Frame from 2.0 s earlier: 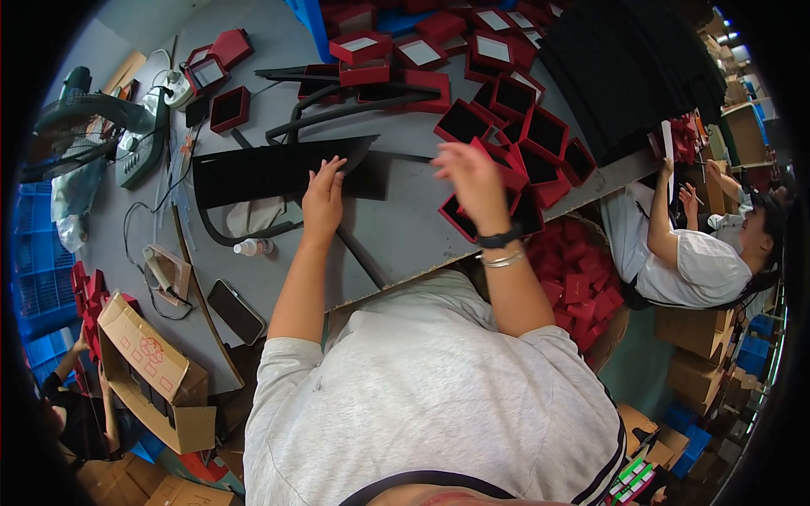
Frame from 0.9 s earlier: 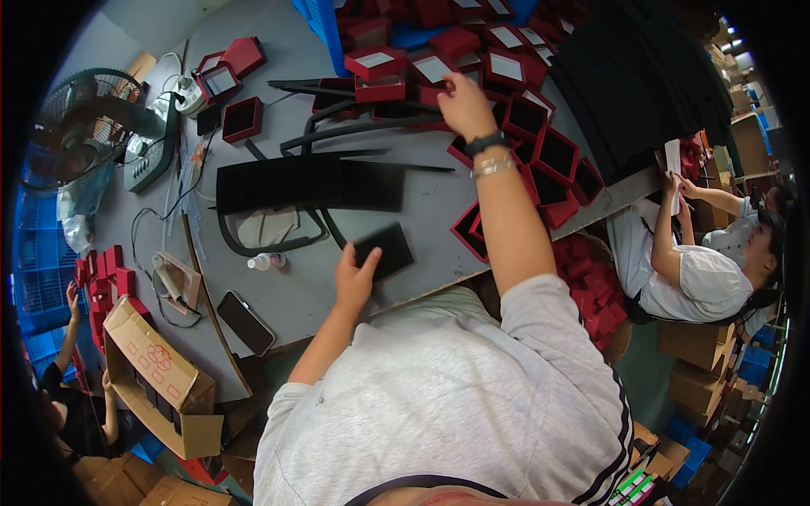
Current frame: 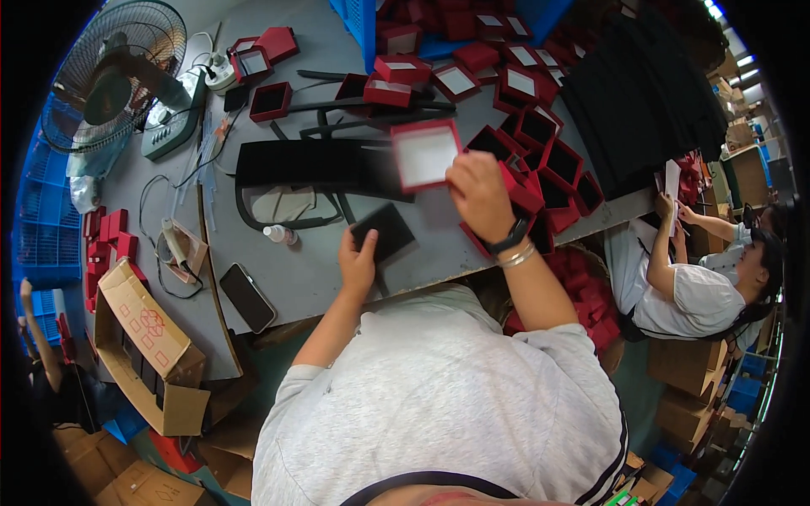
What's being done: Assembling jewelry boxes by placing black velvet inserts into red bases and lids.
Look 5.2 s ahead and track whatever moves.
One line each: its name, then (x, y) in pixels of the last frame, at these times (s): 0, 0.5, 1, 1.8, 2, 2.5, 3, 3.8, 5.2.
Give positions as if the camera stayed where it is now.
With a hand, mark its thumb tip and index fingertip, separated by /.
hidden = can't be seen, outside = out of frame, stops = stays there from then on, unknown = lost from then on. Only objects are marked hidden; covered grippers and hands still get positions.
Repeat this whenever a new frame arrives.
red box with white interior: (425, 154) (419, 247) (424, 239) (421, 241) (419, 240) (423, 236) (478, 171) hidden (519, 149)
square black velvet insert: (382, 233) (421, 240) (423, 235) (420, 242) (417, 241) (422, 236) (476, 171) hidden (519, 148)
red box with white interior: (454, 81) (454, 81) (454, 81) (454, 81) (454, 81) (454, 81) (454, 81) (454, 85) (435, 248)
black velvet foam sheet: (314, 164) (314, 164) (314, 164) (314, 164) (314, 164) (314, 164) (314, 164) (314, 164) (340, 200)
left hand: (373, 231)/(369, 224) (416, 247)/(402, 218) (426, 258)/(403, 210) (421, 265)/(400, 221) (420, 264)/(402, 219) (410, 269)/(415, 259) (396, 254)/(384, 229) (399, 249)/(395, 233) (398, 225)/(386, 172)
right hand: (456, 183)/(449, 170) (427, 251)/(435, 228) (429, 240)/(441, 219) (430, 273)/(428, 259) (433, 266)/(427, 260) (447, 262)/(438, 259) (490, 211)/(484, 196) (457, 98)/(453, 96) (413, 226)/(404, 203)

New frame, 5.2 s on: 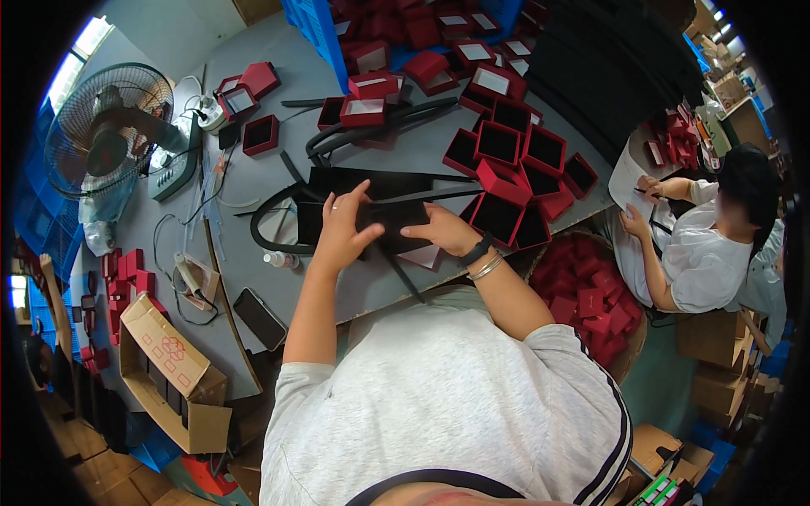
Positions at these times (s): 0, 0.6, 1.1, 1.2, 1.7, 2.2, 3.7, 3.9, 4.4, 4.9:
red box with white interior: (421, 254) (421, 254) (403, 247) (404, 245) (409, 241) (409, 240) (500, 148) stops
square black velvet insert: (402, 225) (430, 238) (409, 246) (410, 244) (411, 241) (411, 241) (502, 145) stops
black velvet foam sheet: (332, 219) (330, 215) (322, 217) (322, 217) (322, 217) (322, 217) (352, 206) (363, 230) (356, 285) (283, 298)
square black velvet insert: hidden hidden hidden hidden hidden hidden hidden hidden (294, 198) (321, 169)
left hand: (388, 234)/(369, 186) (410, 262)/(402, 212) (412, 272)/(392, 219) (412, 271)/(393, 222) (412, 268)/(388, 218) (413, 268)/(386, 218) (354, 258)/(361, 242) (356, 284)/(321, 243) (347, 273)/(332, 260) (275, 286)/(262, 276)
right hand: (402, 233)/(392, 213) (427, 246)/(443, 209) (414, 245)/(424, 211) (419, 253)/(424, 224) (410, 286)/(399, 255) (416, 285)/(404, 254) (378, 193)/(369, 193) (385, 211)/(381, 203) (435, 183)/(431, 177) (686, 152)/(681, 135)

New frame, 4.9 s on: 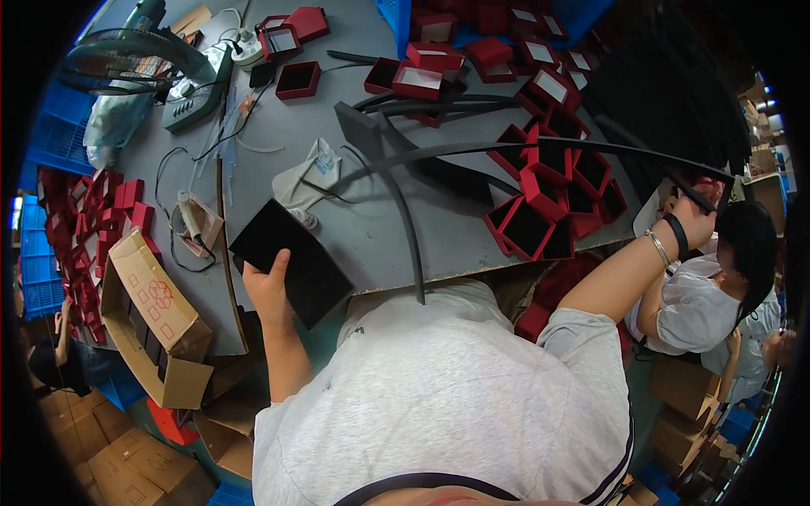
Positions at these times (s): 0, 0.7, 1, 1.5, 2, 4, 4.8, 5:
black velvet foam sheet: (292, 262) (368, 262) (339, 266) (349, 253) (368, 249) stops
long black velvet foam panel: (449, 175) (449, 175) (449, 175) (449, 175) (402, 91) (413, 154) (299, 260) (333, 257)
bunch of black foam strips: (443, 109) (440, 100) (450, 95) (454, 97) (424, 10) (451, 169) (626, 156) (621, 167)
square black velvet insert: (358, 130) (313, 173) stops
left hand: (287, 247)/(273, 233) (361, 253)/(350, 243) (336, 260)/(319, 257) (347, 258)/(324, 241) (373, 184)/(308, 148) (458, 336)/(446, 245) (277, 278)/(272, 264) (305, 271)/(295, 251)
right hand: (714, 210)/(714, 193) (475, 82)/(460, 65) (430, 108)/(429, 80) (436, 115)/(450, 91) outside (538, 51)/(493, 47) (713, 164)/(694, 146) (704, 149)/(690, 136)

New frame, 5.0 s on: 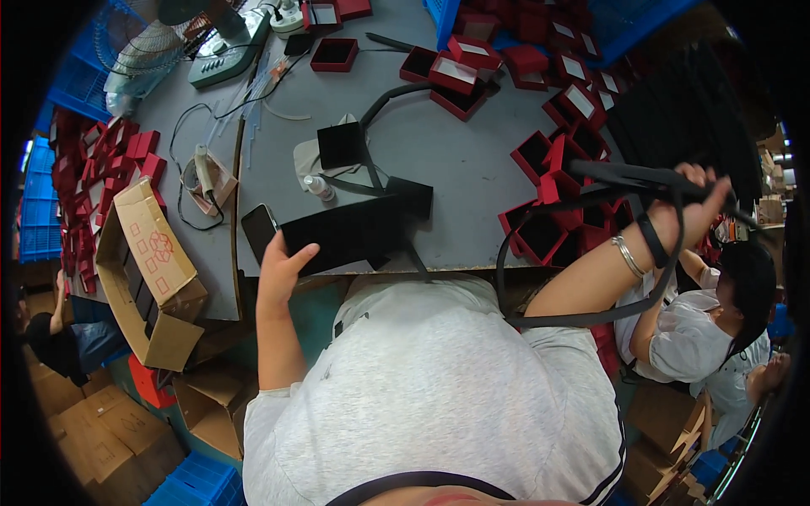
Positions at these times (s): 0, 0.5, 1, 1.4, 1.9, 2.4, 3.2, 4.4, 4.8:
long black velvet foam panel: (346, 233) (386, 223) (381, 218) (385, 181) (393, 161) (393, 161) (449, 159) (464, 150) (464, 150)
bunch of black foam strips: (643, 182) (402, 140) (391, 118) (471, 79) (464, 121) (579, 106) (761, 303) (705, 317) (700, 305)
square black velvet insert: (340, 145) (340, 145) (349, 138) (436, 106) (410, 165) (465, 179) hidden hidden hidden
thin black foam strip: hidden hidden hidden hidden hidden hidden (468, 127) (457, 122) (422, 102)
left hand: (316, 242)/(308, 220) (365, 240)/(352, 209) (383, 240)/(389, 218) (408, 213)/(392, 177) (408, 171)/(397, 148) (429, 199)/(405, 149) (417, 175)/(415, 151) (424, 108)/(432, 105) (388, 62)/(400, 50)
right hand: (719, 180)/(707, 167) (366, 122)/(364, 105) (367, 106)/(364, 89) (475, 84)/(470, 40) (449, 129)/(440, 97) (648, 85)/(649, 64) unknown

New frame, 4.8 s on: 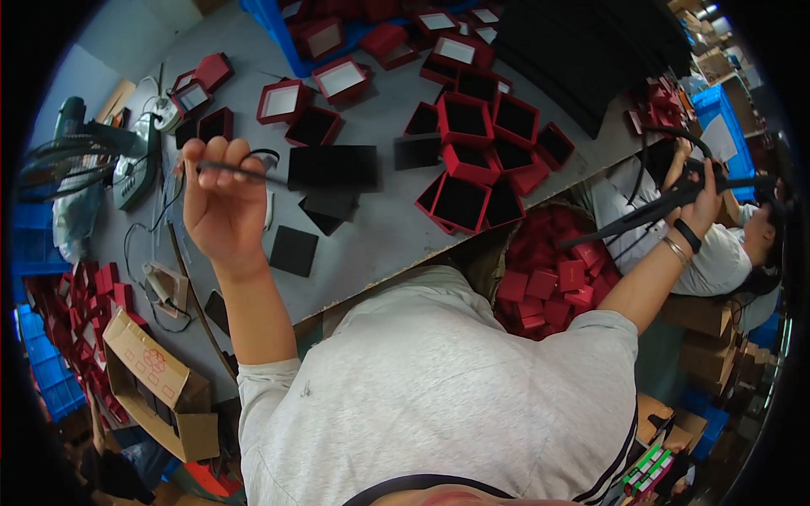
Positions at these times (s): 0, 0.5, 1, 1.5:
bunch of black foam strips: (677, 196) (481, 220) (708, 196) (702, 202)
thin black foam strip: (240, 171) (448, 314) hidden hidden
left hand: (187, 167)/(188, 152) (429, 215)/(442, 212) (292, 234)/(297, 204) (245, 260)/(248, 247)
right hand: (705, 161)/(709, 158) (443, 256)/(441, 233) (725, 167)/(722, 168) (722, 178)/(720, 179)

